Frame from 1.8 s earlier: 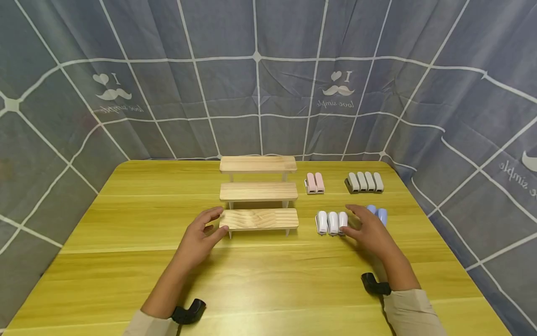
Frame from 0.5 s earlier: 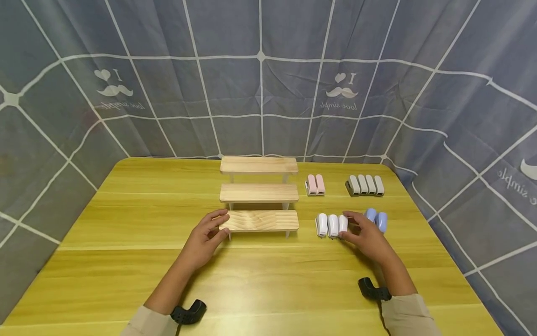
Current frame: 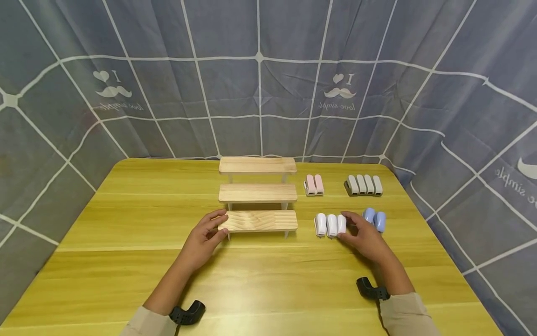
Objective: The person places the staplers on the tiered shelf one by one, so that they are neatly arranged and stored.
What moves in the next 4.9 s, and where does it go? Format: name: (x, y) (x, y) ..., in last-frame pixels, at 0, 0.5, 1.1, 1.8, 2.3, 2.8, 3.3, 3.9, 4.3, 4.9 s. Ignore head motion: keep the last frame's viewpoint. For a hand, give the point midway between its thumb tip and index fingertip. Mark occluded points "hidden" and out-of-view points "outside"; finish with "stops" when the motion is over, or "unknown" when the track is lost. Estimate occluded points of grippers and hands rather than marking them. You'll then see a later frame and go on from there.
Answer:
white mini stapler: (341, 224) (341, 224) (343, 222) (341, 224) (342, 225) (344, 221) (344, 216) (333, 207) (315, 200) (283, 196)
right hand: (338, 224) (337, 224) (340, 221) (338, 222) (337, 224) (341, 220) (341, 215) (329, 205) (311, 199) (278, 195)

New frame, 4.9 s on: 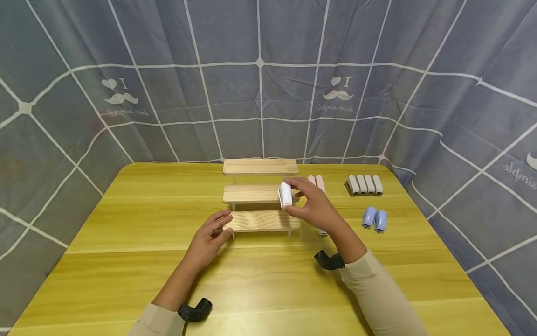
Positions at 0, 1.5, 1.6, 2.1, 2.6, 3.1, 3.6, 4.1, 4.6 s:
white mini stapler: (285, 195) (249, 164) (248, 163) (239, 159) stops
right hand: (280, 194) (242, 164) (241, 163) (233, 159) (229, 157) (229, 158) (231, 159) (249, 162) (293, 176)

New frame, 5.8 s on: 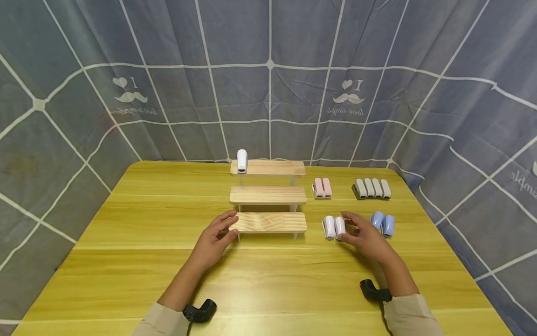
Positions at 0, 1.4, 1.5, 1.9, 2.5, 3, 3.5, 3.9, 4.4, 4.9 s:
white mini stapler: (340, 228) (340, 228) (340, 228) (340, 227) (340, 226) (341, 225) (340, 220) (338, 212) (323, 199) (301, 186)
right hand: (338, 224) (337, 228) (337, 227) (336, 227) (337, 226) (338, 223) (337, 219) (335, 211) (319, 197) (298, 185)

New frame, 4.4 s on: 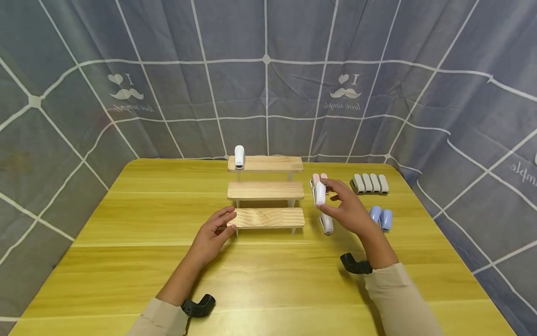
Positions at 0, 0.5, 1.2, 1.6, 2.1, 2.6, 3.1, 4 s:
white mini stapler: (320, 193) (298, 181) (274, 168) (263, 161) (256, 156) (252, 156) stops
right hand: (316, 193) (295, 180) (270, 167) (258, 160) (251, 154) (247, 154) (246, 155) (265, 158)

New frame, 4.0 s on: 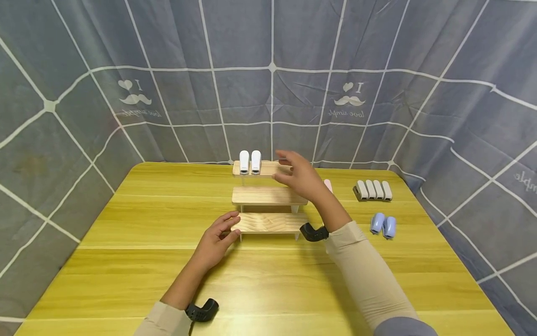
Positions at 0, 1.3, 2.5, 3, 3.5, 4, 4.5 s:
right hand: (271, 163) (326, 216) (328, 226) stops

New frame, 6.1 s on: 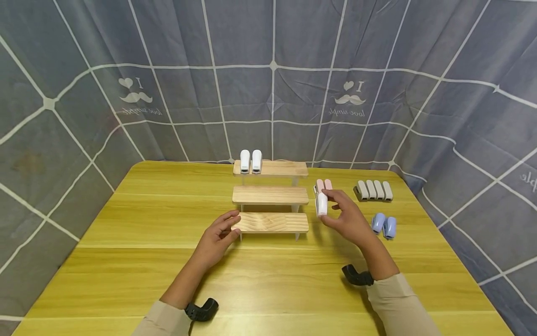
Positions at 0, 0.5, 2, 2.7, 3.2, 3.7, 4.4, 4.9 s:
white mini stapler: (321, 203) (313, 196) (278, 167) (271, 160) stops
right hand: (318, 203) (309, 196) (273, 165) (266, 158) (264, 159) (264, 160) (281, 163) (309, 179)

